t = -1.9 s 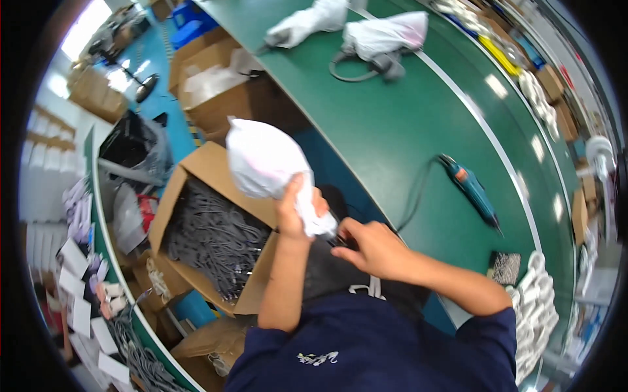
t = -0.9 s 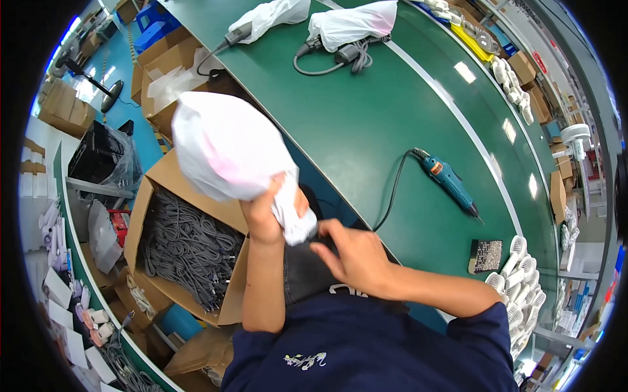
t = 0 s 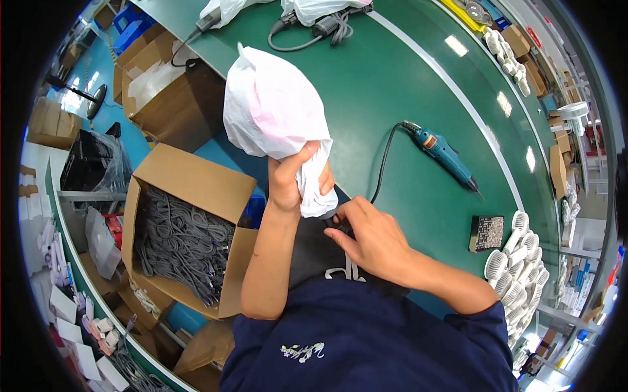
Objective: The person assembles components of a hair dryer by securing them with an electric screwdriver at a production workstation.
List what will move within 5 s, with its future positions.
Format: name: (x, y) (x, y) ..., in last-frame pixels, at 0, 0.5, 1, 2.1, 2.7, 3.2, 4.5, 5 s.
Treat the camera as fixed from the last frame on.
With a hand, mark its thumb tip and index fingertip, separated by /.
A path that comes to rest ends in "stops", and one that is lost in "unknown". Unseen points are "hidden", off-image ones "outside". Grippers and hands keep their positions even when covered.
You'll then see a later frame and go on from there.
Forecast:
hair dryer in white bag: (283, 121) (325, 97) (324, 97) (318, 96) (318, 99) (317, 97) (222, 158) (156, 218)
teal electric screwdriver: (446, 157) (443, 152) (490, 239) (480, 226) (482, 219) (441, 121) (439, 137) (439, 137)
small black cover plate: hidden (342, 191) (342, 194) (341, 192) (342, 192) (340, 191) (429, 182) (431, 183)
grey power cord: hidden (348, 219) (351, 219) hidden hidden (345, 216) (317, 223) (309, 259)
left hand: (309, 138)/(315, 138) (334, 103)/(332, 116) (332, 106)/(331, 117) (328, 101)/(327, 115) (328, 103)/(326, 114) (326, 104)/(326, 112) (227, 152)/(235, 158) (183, 232)/(192, 212)
right hand: (334, 233)/(346, 214) (429, 160)/(447, 133) (506, 290)/(523, 204) (478, 271)/(479, 197) (490, 277)/(488, 180) (425, 120)/(438, 107) (422, 185)/(434, 157) (293, 275)/(289, 224)

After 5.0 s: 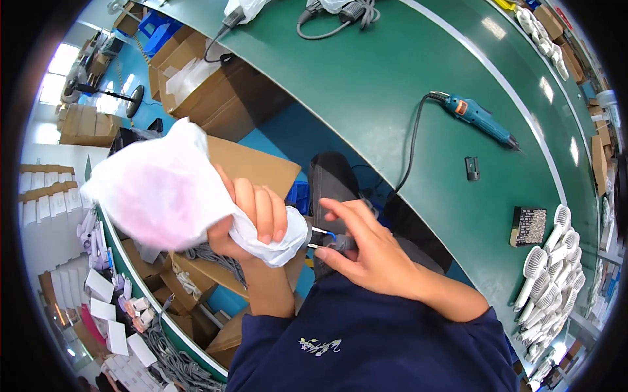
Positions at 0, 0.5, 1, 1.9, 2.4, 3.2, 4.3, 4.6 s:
hair dryer in white bag: (191, 201) (186, 288) (193, 248) (281, 170) (272, 170) (285, 168) (277, 170) (286, 171)
grey power cord: (343, 243) (380, 226) (385, 222) (376, 218) (379, 215) (387, 226) stops
left hand: (217, 214)/(226, 195) (213, 301)/(226, 278) (224, 254)/(238, 233) (316, 177)/(318, 177) (317, 185)/(314, 176) (323, 184)/(316, 171) (333, 198)/(313, 174) (330, 194)/(328, 184)
right hand: (327, 259)/(325, 208) (346, 264)/(335, 247) (351, 276)/(345, 269) (366, 251)/(361, 247) (365, 247)/(362, 247) (368, 266)/(368, 263) (366, 269)/(369, 268) (375, 268)/(380, 271)

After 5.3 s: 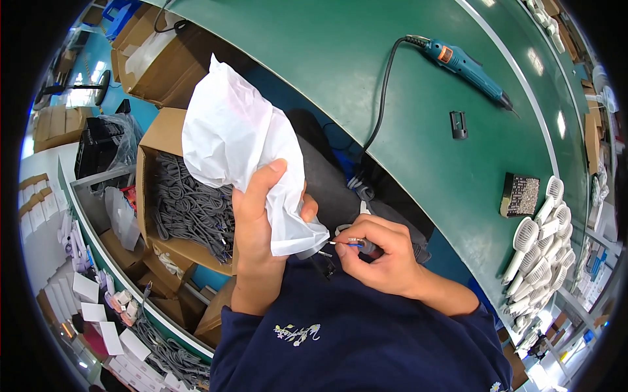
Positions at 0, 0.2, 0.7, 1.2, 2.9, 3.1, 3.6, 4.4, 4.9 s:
hair dryer in white bag: (250, 147) (253, 147) (121, 159) (259, 67) outside stops
grey cylindrical filter cap: (356, 184) (357, 182) (371, 195) (437, 269) (329, 240) (358, 197) (380, 125) (300, 175) (334, 198)
grey power cord: (364, 193) (364, 192) (381, 221) (409, 238) (363, 137) (392, 130) (227, 365) (170, 343) (155, 337)
left hand: (279, 161)/(288, 153) (278, 161)/(289, 157) (127, 169)/(142, 149) (290, 83)/(308, 72) (397, 309)/(411, 198) (396, 232)/(394, 133) (159, 369)/(164, 356) (128, 346)/(123, 344) (126, 290)/(119, 292)
right hand: (342, 247)/(341, 241) (343, 246)/(343, 240) (420, 284)/(415, 270) (560, 340)/(526, 330) (356, 254)/(305, 199) (361, 252)/(303, 167) (408, 184)/(363, 43) (312, 226)/(302, 101) (334, 224)/(331, 159)

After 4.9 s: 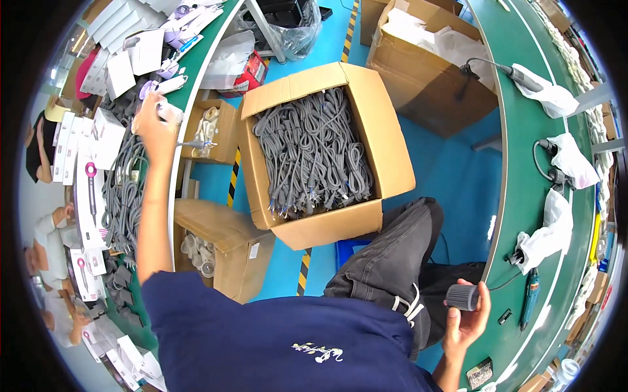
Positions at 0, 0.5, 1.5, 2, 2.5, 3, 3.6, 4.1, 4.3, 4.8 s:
hair dryer in white bag: (548, 233) (548, 233) (548, 233) (548, 233) (548, 233) (548, 233) (548, 233) (546, 232) (536, 244) (518, 254)
grey cylindrical filter cap: (462, 297) (454, 309) (451, 304) (474, 309) (465, 312) (454, 317) (480, 341) (459, 344) (462, 339) (469, 327)
grey power cord: hidden (323, 163) (339, 118) (411, 281) (415, 282) (423, 283) (475, 316) (462, 328) (472, 320) (473, 322)
left hand: (178, 110)/(170, 101) (329, 166)/(338, 151) (321, 115)/(322, 108) (416, 310)/(425, 296) (424, 317)/(431, 307) (429, 321)/(428, 315) (476, 301)/(494, 289) (526, 250)/(528, 241) (519, 266)/(522, 252) (500, 261)/(500, 266)
right hand: (450, 308)/(480, 281) (442, 317)/(468, 300) (442, 312)/(468, 295) (468, 317)/(486, 300) (455, 322)/(474, 300) (448, 332)/(470, 308) (479, 368)/(473, 360) (467, 351)/(469, 349) (470, 334)/(475, 333) (465, 323)/(473, 322)

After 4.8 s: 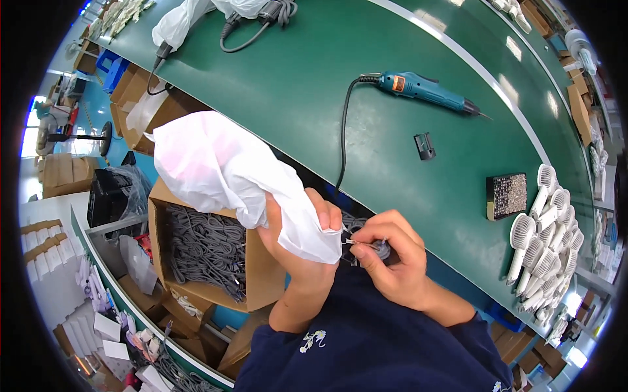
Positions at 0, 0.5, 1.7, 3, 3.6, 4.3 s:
hair dryer in white bag: (240, 178) (247, 174) (257, 166) (293, 149) (241, 189) (235, 222)
grey cylindrical filter cap: (373, 237) (356, 224) (355, 218) hidden hidden hidden
grey power cord: (363, 233) (366, 233) (369, 241) (371, 246) (366, 246) (383, 251)
left hand: (264, 190)/(286, 180) (267, 185)/(288, 178) (278, 178)/(298, 174) (313, 170)/(330, 177) (245, 202)/(280, 191) (219, 226)/(243, 206)
right hand: (355, 246)/(358, 238) (359, 247)/(364, 233) (353, 241)/(358, 234) (351, 241)/(358, 235) (349, 262)/(347, 240) (355, 247)/(357, 233)

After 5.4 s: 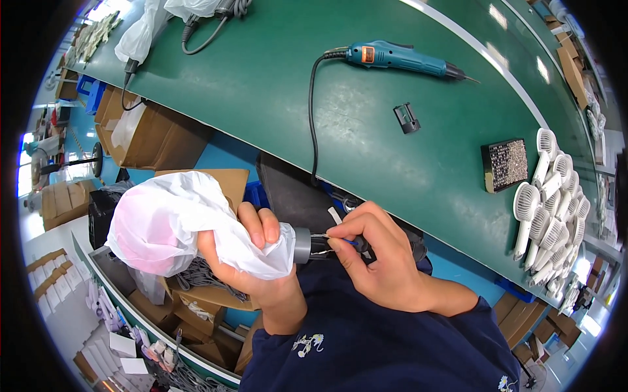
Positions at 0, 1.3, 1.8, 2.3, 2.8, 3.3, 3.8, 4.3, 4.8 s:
hair dryer in white bag: (196, 227) (227, 167) (277, 104) (321, 51) (298, 64) (282, 87) (338, 64) (263, 99) (283, 114)
grey power cord: (363, 243) (355, 235) (394, 209) hidden hidden hidden hidden (405, 222) (406, 226)
left hand: (197, 234)/(215, 202) (240, 166)/(258, 169) (310, 109)/(309, 94) (372, 77)/(367, 66) (381, 81)/(383, 68) (357, 99)/(361, 83) (367, 78)/(360, 76) (281, 109)/(299, 95) (359, 166)/(341, 140)
right hand: (336, 244)/(339, 234) (334, 235)/(340, 226) (382, 220)/(385, 187) (470, 160)/(454, 144) (445, 140)/(427, 132) (393, 127)/(378, 129) (430, 152)/(414, 154) (385, 183)/(388, 163) (393, 191)/(399, 171)

